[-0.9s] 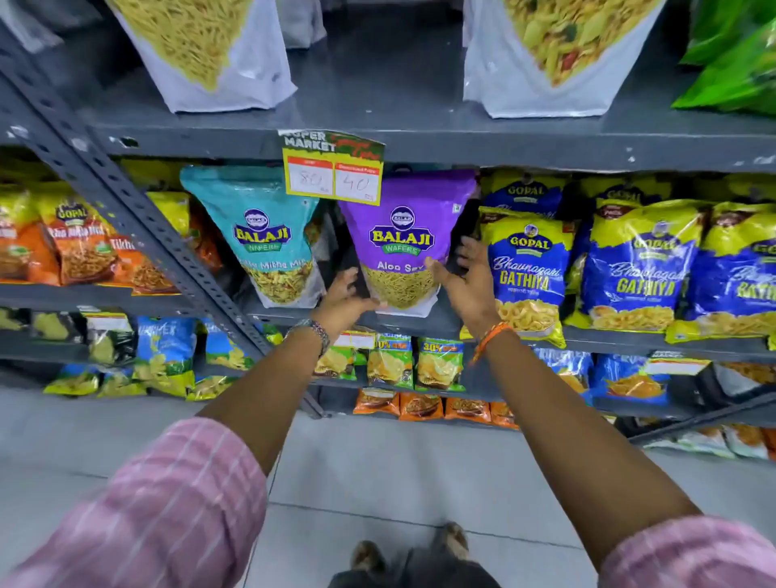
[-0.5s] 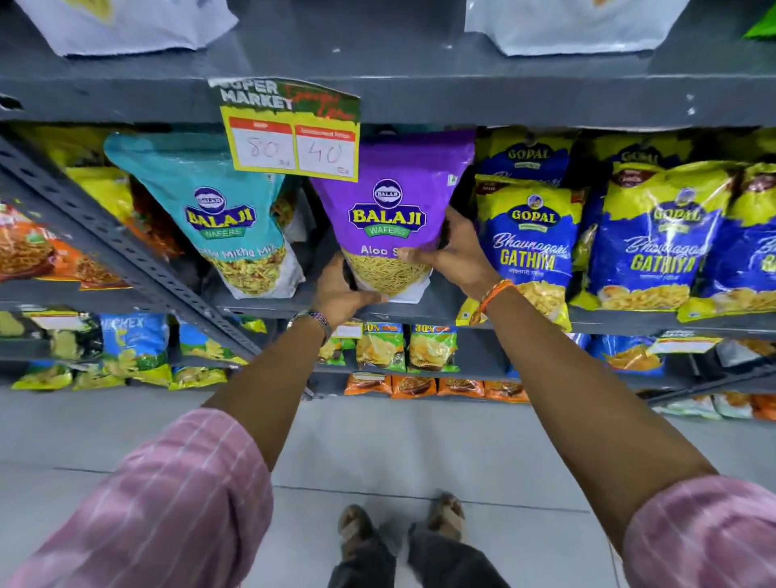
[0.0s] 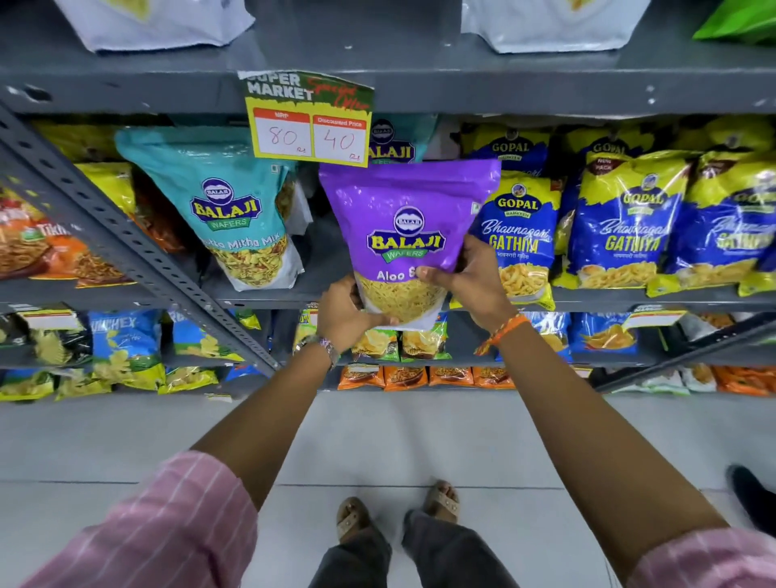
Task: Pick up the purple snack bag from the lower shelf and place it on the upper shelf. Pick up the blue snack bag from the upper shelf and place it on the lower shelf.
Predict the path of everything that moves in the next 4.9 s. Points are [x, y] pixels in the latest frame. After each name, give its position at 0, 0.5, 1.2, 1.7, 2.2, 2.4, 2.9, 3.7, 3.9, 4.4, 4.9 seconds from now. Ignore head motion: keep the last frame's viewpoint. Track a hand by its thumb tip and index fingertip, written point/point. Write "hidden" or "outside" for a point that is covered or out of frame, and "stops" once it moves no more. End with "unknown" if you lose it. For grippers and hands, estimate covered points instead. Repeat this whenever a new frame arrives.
purple Balaji Aloo Sev snack bag: [406, 246] [437, 266] outside outside outside outside stops
teal-blue Balaji Khatta Mitha snack bag: [554, 18] [554, 18] [554, 18] [554, 18] [554, 18] [554, 18] [554, 18] outside outside [502, 190] [403, 294]
left hand: [404, 323]/[377, 289] [411, 374]/[382, 322] outside outside outside outside outside [697, 11]/outside [689, 44]/outside [478, 359]/[429, 247] [422, 375]/[375, 330]
right hand: [418, 274]/[433, 243] [452, 307]/[474, 265] outside outside outside outside outside outside outside [578, 224]/[589, 138] [425, 303]/[430, 269]

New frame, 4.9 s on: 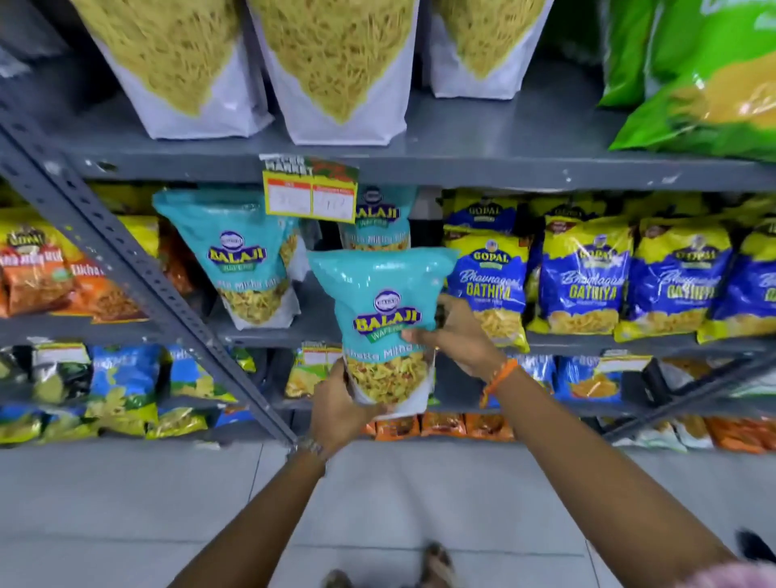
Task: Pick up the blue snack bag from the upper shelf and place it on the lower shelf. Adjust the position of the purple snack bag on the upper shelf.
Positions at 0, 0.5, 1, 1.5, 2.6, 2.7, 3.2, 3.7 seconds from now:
purple Balaji Aloo Sev snack bag: [336, 42] [336, 42] [336, 42] [336, 42] outside outside outside outside
teal-blue Balaji Khatta Mitha snack bag: [387, 331] [373, 262] [372, 257] [374, 266] stops
left hand: [401, 406]/[362, 365] [373, 327]/[342, 290] [370, 320]/[338, 286] [356, 332]/[325, 292] [367, 102]/[302, 28] [395, 93]/[332, 19] [486, 119]/[436, 48] [470, 118]/[440, 46]
right hand: [405, 338]/[410, 309] [386, 278]/[394, 251] [380, 271]/[395, 245] [407, 278]/[451, 241] [402, 57]/[413, 1] [433, 48]/outside [533, 69]/[543, 18] [538, 85]/[565, 24]

